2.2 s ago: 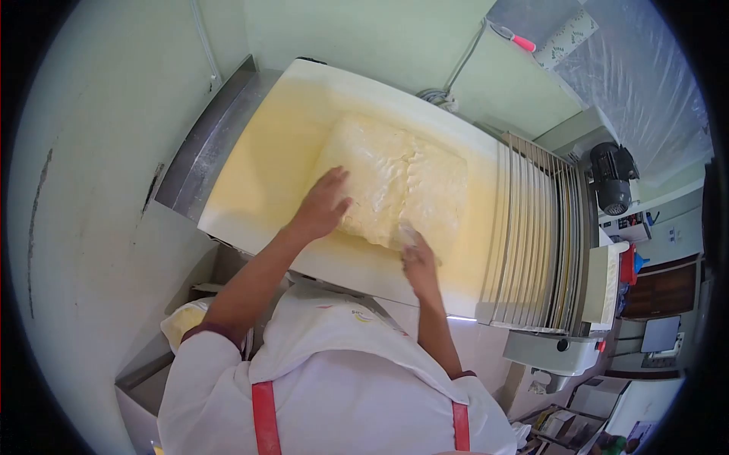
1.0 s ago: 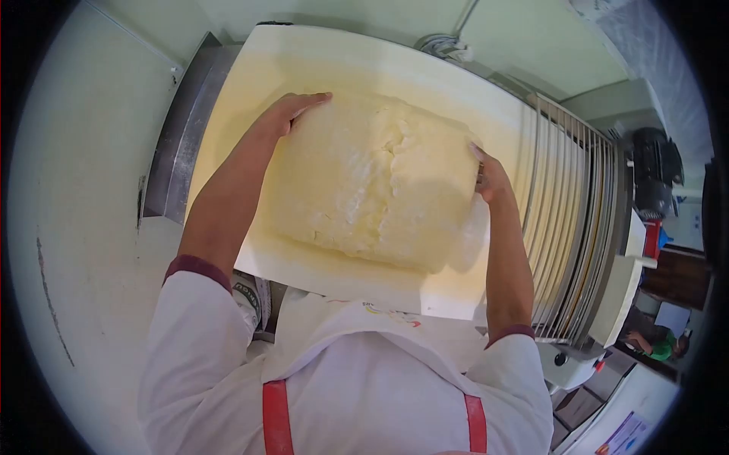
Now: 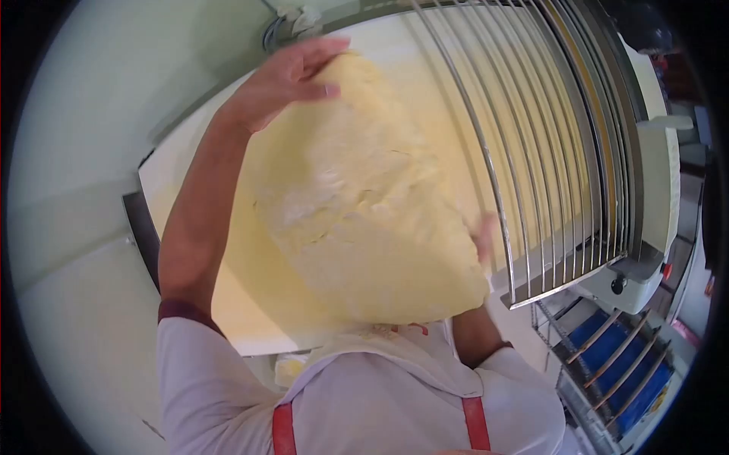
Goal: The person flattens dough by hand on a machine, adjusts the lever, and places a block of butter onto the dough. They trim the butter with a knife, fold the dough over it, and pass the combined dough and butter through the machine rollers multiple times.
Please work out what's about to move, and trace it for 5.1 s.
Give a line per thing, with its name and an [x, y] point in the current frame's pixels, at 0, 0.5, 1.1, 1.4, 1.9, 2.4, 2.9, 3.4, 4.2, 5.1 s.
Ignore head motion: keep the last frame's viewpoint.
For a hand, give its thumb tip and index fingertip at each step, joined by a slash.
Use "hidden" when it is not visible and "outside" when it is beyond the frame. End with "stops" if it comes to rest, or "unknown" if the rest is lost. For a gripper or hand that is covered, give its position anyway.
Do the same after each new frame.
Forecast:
left hand: [330, 90]/[340, 54] [251, 163]/[261, 164] [272, 160]/[261, 147] [254, 168]/[252, 151] [266, 165]/[247, 145] [272, 172]/[252, 151] [265, 172]/[247, 149] [329, 286]/[326, 274] [337, 306]/[324, 280] [333, 315]/[332, 302]
right hand: [489, 221]/[448, 189] [383, 98]/[389, 94] [386, 111]/[411, 78] [236, 154]/[232, 109] [262, 135]/[266, 87] [296, 119]/[311, 68] [334, 95]/[353, 48] [448, 236]/[477, 209] [352, 263]/[361, 220] [299, 295]/[290, 259]

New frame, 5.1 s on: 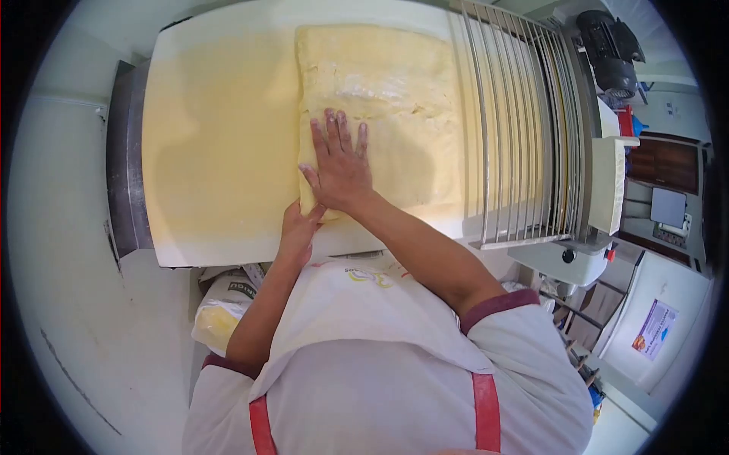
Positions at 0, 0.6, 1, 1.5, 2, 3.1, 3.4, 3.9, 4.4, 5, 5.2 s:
left hand: [325, 205]/[323, 197] [372, 95]/[362, 60] [402, 103]/[398, 66] [429, 111]/[431, 80] [457, 108]/[462, 76] [396, 133]/[384, 87] [358, 94]/[339, 57] [368, 124]/[338, 84] [471, 177]/[459, 141] [474, 208]/[454, 186] [461, 301]/[439, 303]
right hand: [305, 166]/[319, 121] [309, 84]/[327, 45] [354, 72]/[377, 39] [394, 67]/[419, 43] [426, 69]/[444, 47] [337, 112]/[351, 68] [295, 80]/[308, 40] [530, 163]/[524, 141] [645, 233]/[647, 223] [611, 231]/[598, 230] [607, 225]/[598, 218]

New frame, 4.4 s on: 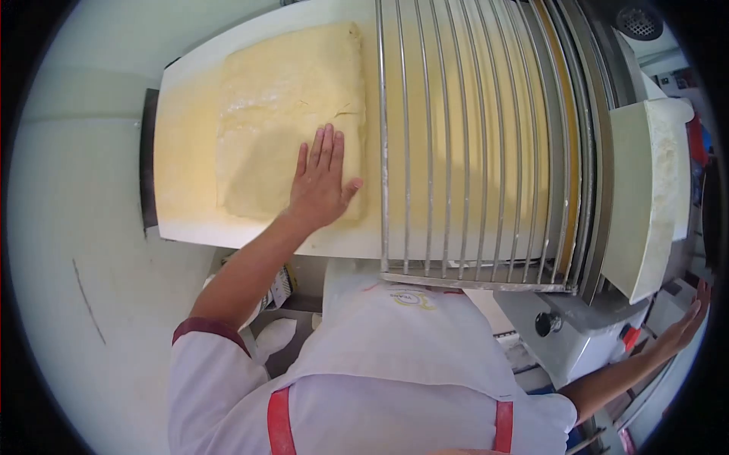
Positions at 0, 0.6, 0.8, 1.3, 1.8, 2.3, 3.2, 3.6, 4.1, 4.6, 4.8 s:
gray metal adjustment lever: hidden hidden [566, 335] [544, 332] [558, 356] [561, 359] [561, 342] [559, 347] [555, 355] stops
left hand: [360, 178]/[335, 133] [355, 218]/[322, 189] [354, 332]/[324, 324] [558, 348]/[546, 338] [566, 363]/[569, 351] [567, 367]/[572, 355] [570, 362]/[573, 350] [571, 366]/[575, 353] [568, 362]/[570, 356] stops

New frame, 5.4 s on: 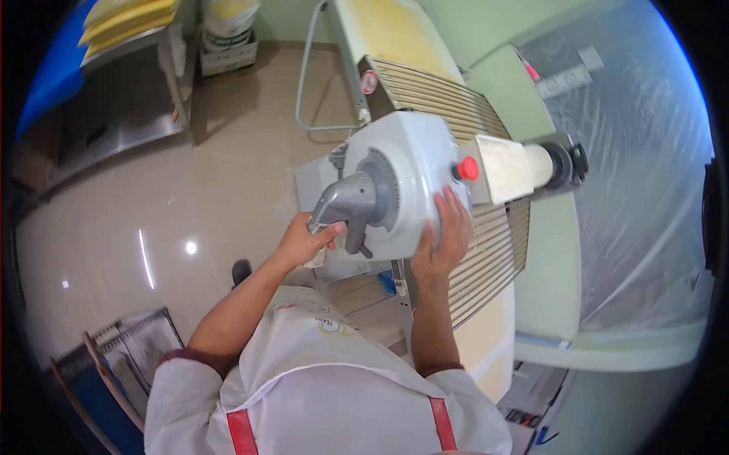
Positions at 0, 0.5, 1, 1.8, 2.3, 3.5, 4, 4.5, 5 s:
gray metal adjustment lever: [331, 208] [329, 209] [330, 207] [335, 207] [324, 203] [316, 199] [321, 198] [330, 203] [331, 199]
left hand: [341, 228]/[335, 232] [341, 219]/[332, 231] [343, 222]/[334, 231] [341, 231]/[328, 238] [331, 226]/[320, 225] [327, 214]/[318, 221] [334, 216]/[321, 224] [334, 224]/[325, 226] [331, 219]/[325, 211]
right hand: [430, 223]/[442, 197] [429, 189]/[438, 161] [409, 145]/[412, 130] [380, 107]/[395, 119] [420, 164]/[427, 136] [432, 321]/[442, 300] [454, 268]/[466, 252] [472, 239]/[458, 228] [515, 197]/[516, 186]

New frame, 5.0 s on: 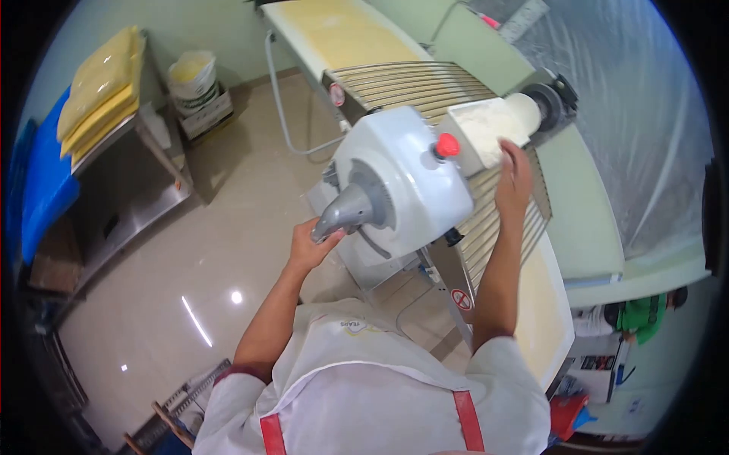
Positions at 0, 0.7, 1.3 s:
left hand: [342, 234]/[334, 229] [420, 125]/[403, 104] [345, 82]/[339, 75]
right hand: [505, 155]/[503, 142] [553, 195]/[552, 202] [521, 351]/[524, 346]

